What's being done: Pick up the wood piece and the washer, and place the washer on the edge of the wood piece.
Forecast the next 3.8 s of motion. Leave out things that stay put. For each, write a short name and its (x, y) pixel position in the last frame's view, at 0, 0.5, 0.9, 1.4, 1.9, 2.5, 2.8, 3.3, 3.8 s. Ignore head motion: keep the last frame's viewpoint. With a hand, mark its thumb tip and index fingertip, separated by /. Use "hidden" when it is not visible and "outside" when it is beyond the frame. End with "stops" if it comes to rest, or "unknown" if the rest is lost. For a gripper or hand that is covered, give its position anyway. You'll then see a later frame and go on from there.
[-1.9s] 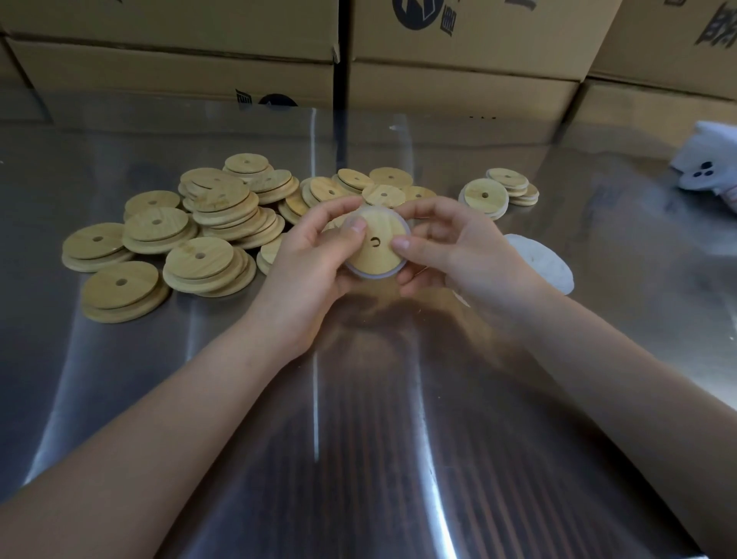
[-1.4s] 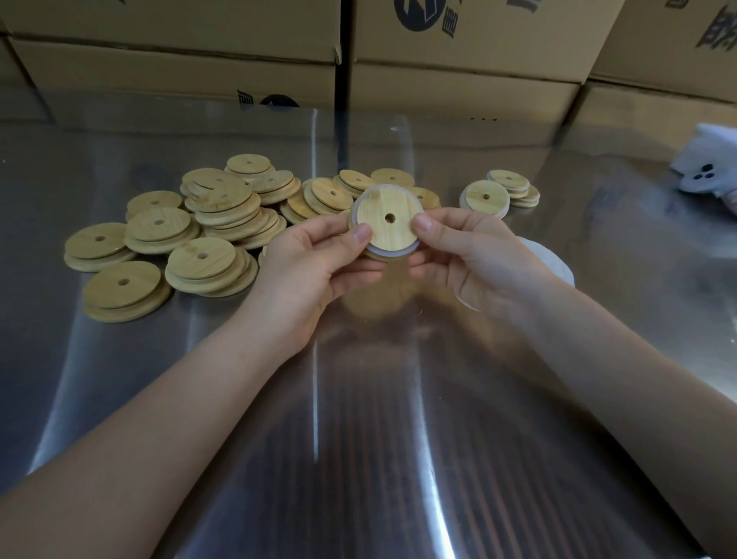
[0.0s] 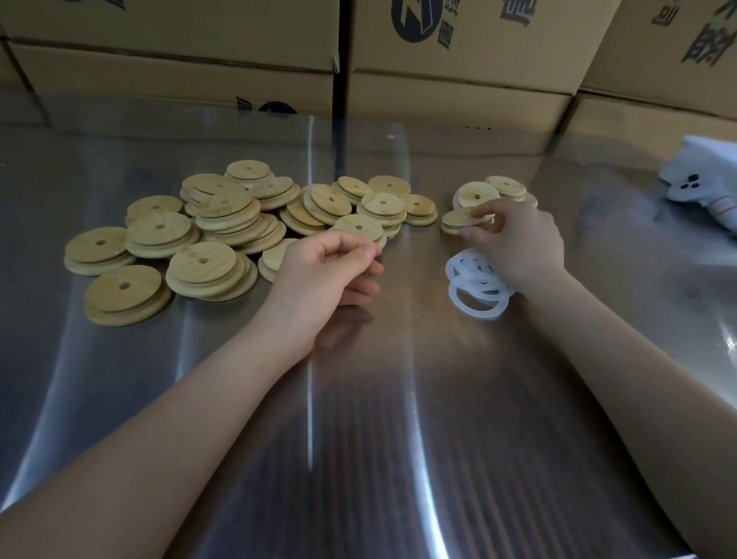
round wooden lid: (358, 229) (358, 229) (358, 229) (358, 229) (361, 230) (379, 234) (369, 234) (368, 247) (380, 251)
left hand: (368, 252)/(380, 252) (367, 253)/(379, 254) (364, 252)/(381, 250) (358, 271)/(368, 246) (362, 273)/(365, 240) (377, 250)/(384, 218) (369, 242)/(355, 202) (359, 248)/(351, 215) (370, 249)/(368, 226)
right hand: (464, 223)/(474, 209) (482, 219)/(473, 212) (454, 229)/(454, 242) (416, 243)/(406, 212) (378, 264)/(370, 220) (374, 260)/(385, 214) (361, 268)/(378, 203) (481, 234)/(453, 232) (461, 272)/(458, 267)

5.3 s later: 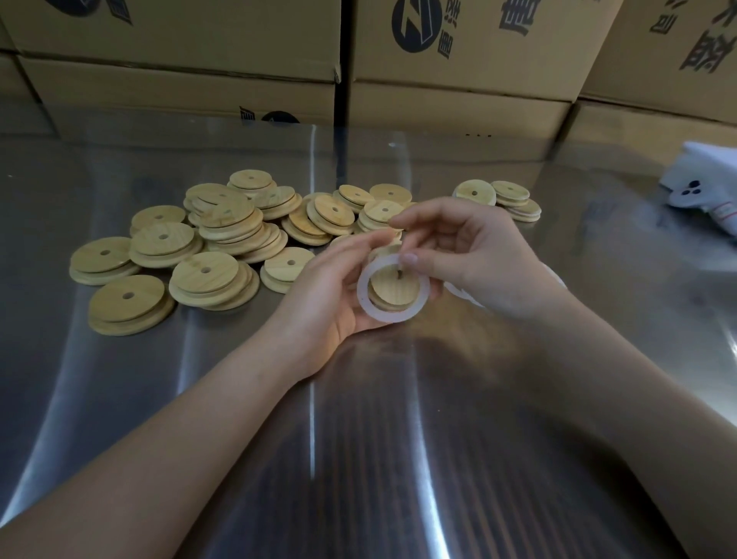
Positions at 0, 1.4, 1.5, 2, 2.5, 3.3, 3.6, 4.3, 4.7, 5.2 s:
round wooden lid: (394, 280) (396, 278) (396, 277) (397, 277) (397, 276) (386, 263) (379, 256) (367, 247) (377, 271) (382, 275)
white silicone washer: (393, 287) (397, 275) (397, 274) (399, 274) (401, 270) (386, 256) (380, 251) (366, 244) (378, 270) (383, 275)
left hand: (371, 244)/(396, 237) (390, 274)/(404, 240) (389, 271)/(405, 238) (378, 261)/(401, 230) (375, 259)/(399, 237) (376, 253)/(385, 219) (368, 249)/(373, 216) (363, 254)/(363, 217) (381, 260)/(387, 221) (378, 262)/(393, 222)
right hand: (404, 258)/(394, 227) (414, 245)/(410, 206) (416, 247)/(412, 205) (418, 248)/(412, 213) (419, 246)/(413, 210) (412, 252)/(411, 221) (412, 249)/(421, 222) (393, 254)/(404, 229) (403, 252)/(418, 210) (409, 256)/(431, 209)

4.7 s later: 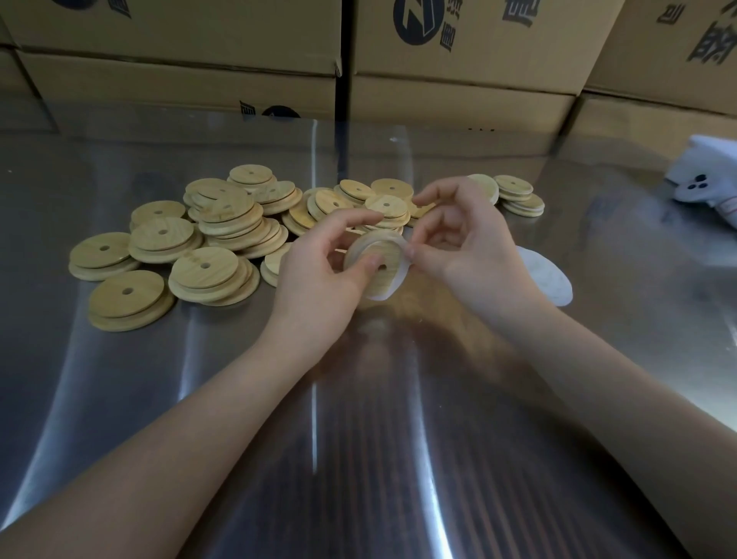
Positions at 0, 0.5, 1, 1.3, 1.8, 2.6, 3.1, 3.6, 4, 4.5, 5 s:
round wooden lid: (378, 266) (383, 270) (387, 276) (390, 277) (390, 275) (381, 251) (378, 236) (384, 240) (385, 253) (374, 250) (374, 263)
white silicone washer: (379, 265) (384, 270) (389, 276) (393, 277) (391, 275) (388, 254) (392, 245) (391, 250) (388, 255) (377, 251) (376, 263)
left hand: (382, 255)/(388, 215) (379, 257)/(394, 216) (383, 266)/(406, 228) (387, 270)/(412, 230) (381, 265)/(401, 237) (380, 259)/(390, 227) (370, 250)/(390, 211) (376, 252)/(394, 211) (375, 247)/(401, 215) (364, 247)/(375, 217) (382, 255)/(378, 231)
right hand: (405, 247)/(419, 204) (410, 251)/(433, 203) (415, 257)/(435, 210) (417, 251)/(434, 211) (419, 256)/(431, 208) (416, 239)/(443, 191) (429, 238)/(458, 194) (424, 238)/(453, 198) (421, 236)/(448, 197) (410, 242)/(436, 202) (404, 244)/(436, 201)

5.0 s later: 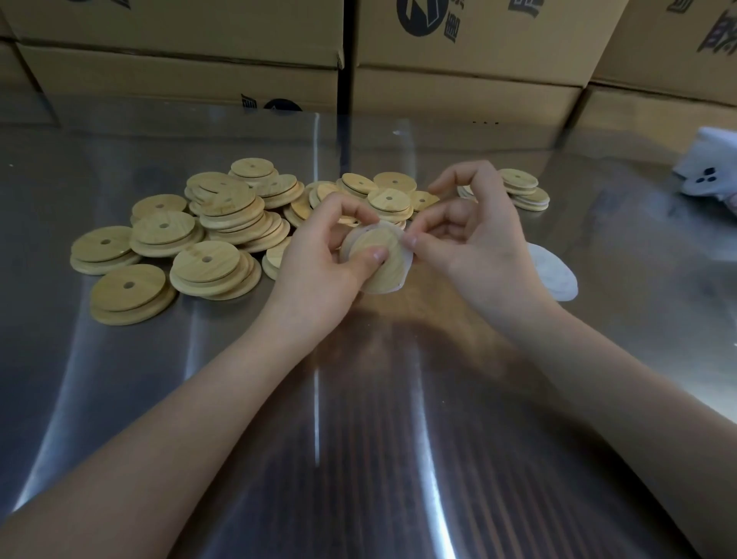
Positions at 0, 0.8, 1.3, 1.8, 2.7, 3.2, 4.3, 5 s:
round wooden lid: (377, 257) (378, 267) (368, 248) (368, 242) (389, 251) (379, 245) (466, 199) (499, 204)
white silicone washer: (379, 257) (379, 267) (368, 248) (368, 242) (389, 251) (379, 245) (466, 197) (499, 204)
left hand: (384, 249)/(380, 224) (378, 256)/(393, 228) (368, 241)/(369, 214) (367, 240)/(363, 213) (379, 251)/(377, 220) (372, 245)/(362, 223) (373, 242)/(383, 244) (381, 252)/(390, 257)
right hand: (407, 237)/(440, 194) (406, 244)/(434, 206) (400, 249)/(405, 235) (400, 241)/(399, 235) (418, 224)/(416, 229) (417, 214)/(415, 212) (474, 205)/(469, 191) (503, 210)/(498, 192)

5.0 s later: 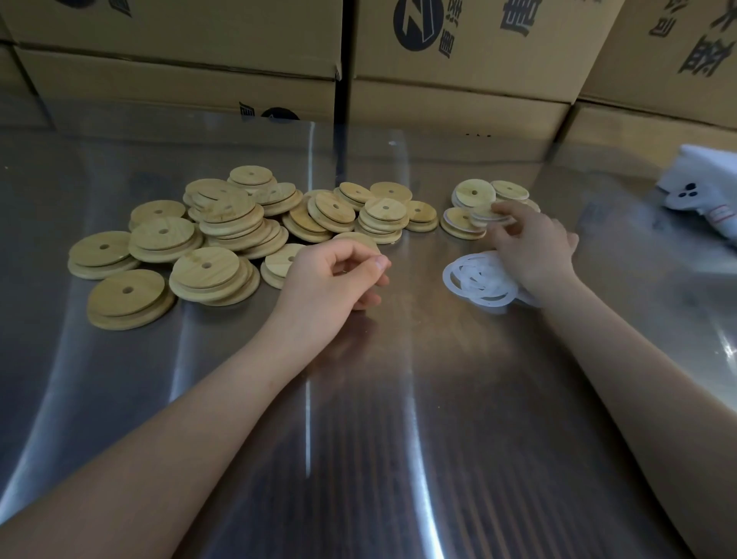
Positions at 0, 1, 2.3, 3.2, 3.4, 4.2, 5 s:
round wooden lid: (355, 242) (355, 253) (369, 281) (386, 284) (381, 279) (395, 269) (396, 272)
white silicone washer: hidden hidden (467, 281) (445, 271) (439, 245) (402, 273) (398, 269)
left hand: (379, 261)/(387, 266) (344, 262)/(350, 250) (387, 288)/(358, 234) (389, 311)/(395, 245) (389, 310)/(394, 244) (386, 305)/(402, 241) (388, 262)/(411, 226)
right hand: (496, 221)/(491, 203) (456, 234)/(445, 229) (466, 250)/(446, 244) (445, 243)/(447, 247) (451, 226)/(452, 230) (408, 244)/(412, 249) (409, 237)/(414, 242)

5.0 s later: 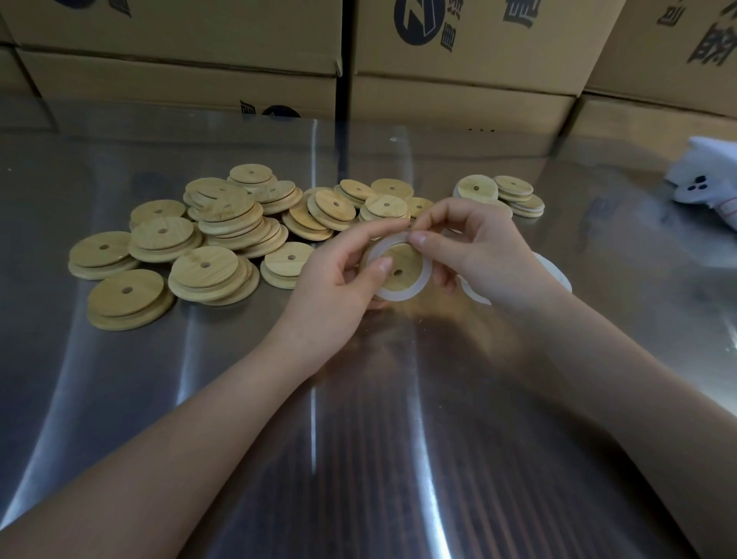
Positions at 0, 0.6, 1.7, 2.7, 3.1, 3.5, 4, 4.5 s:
round wooden lid: (396, 270) (397, 270) (397, 268) (397, 260) (394, 267) (382, 315) (379, 293) (388, 267)
white silicone washer: (398, 266) (397, 267) (399, 266) (398, 265) (396, 268) (383, 303) (381, 281) (387, 262)
left hand: (388, 259)/(411, 222) (391, 263)/(412, 232) (381, 251)/(400, 227) (389, 257)/(398, 239) (382, 252)/(405, 217) (383, 267)/(406, 241) (374, 244)/(391, 226) (388, 262)/(392, 220)
right hand: (409, 234)/(415, 239) (411, 239)/(416, 243) (416, 237)/(419, 241) (420, 241)/(425, 240) (415, 244)/(419, 244) (392, 271)/(393, 275) (384, 266)/(381, 257) (400, 247)/(404, 233)

